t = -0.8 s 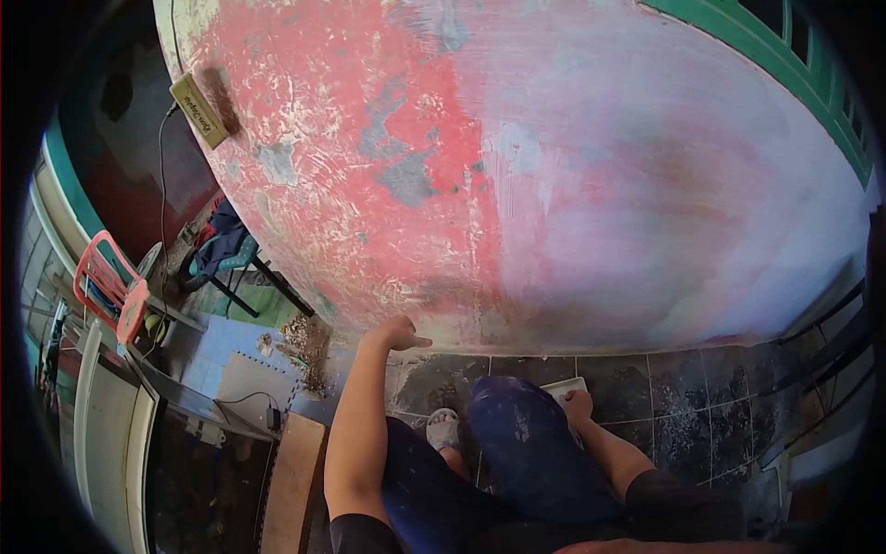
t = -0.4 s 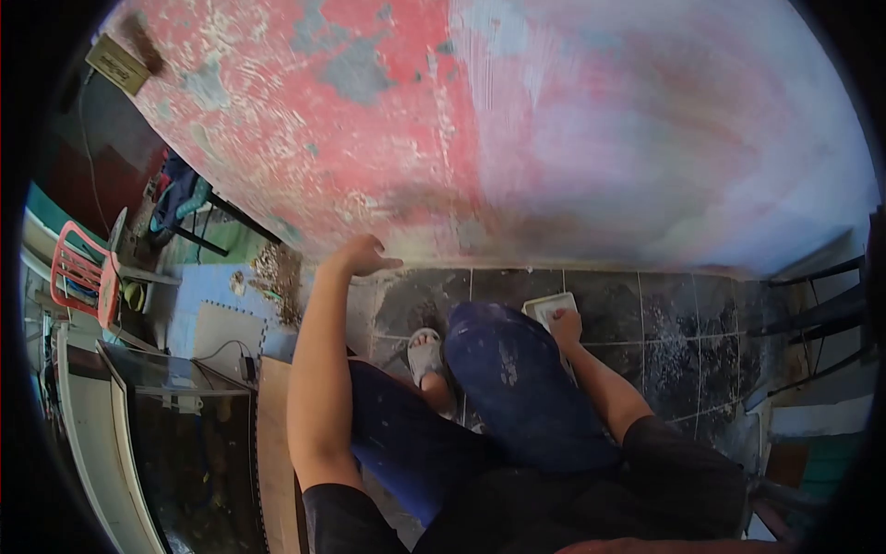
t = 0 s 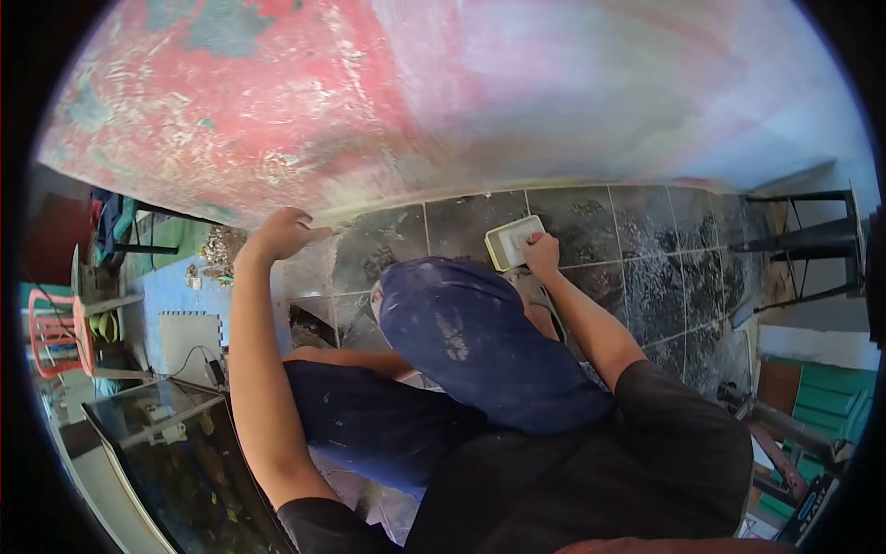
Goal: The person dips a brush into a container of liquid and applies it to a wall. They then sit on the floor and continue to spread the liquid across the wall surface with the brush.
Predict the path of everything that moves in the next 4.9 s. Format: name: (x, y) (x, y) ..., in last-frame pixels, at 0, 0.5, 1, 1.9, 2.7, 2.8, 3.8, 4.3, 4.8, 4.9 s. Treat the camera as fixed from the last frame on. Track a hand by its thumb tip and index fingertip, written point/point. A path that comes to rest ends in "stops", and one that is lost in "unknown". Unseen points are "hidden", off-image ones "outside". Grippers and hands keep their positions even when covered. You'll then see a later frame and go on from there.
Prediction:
paintbrush with red-tipped handle: (527, 240) (529, 237) (529, 231) (538, 233) (537, 234) (540, 237) (545, 241) (563, 239) (570, 242) (570, 242)
left hand: (329, 233)/(305, 222) (338, 228)/(314, 216) (336, 229)/(311, 216) (345, 224)/(318, 211) stops
right hand: (520, 239)/(531, 246) (517, 237)/(529, 238) (518, 233)/(532, 235) (531, 231)/(544, 233) (530, 232)/(542, 233) (531, 237)/(542, 237) (537, 241)/(548, 245) (551, 238)/(556, 238) (562, 241)/(568, 241) (563, 241)/(569, 242)

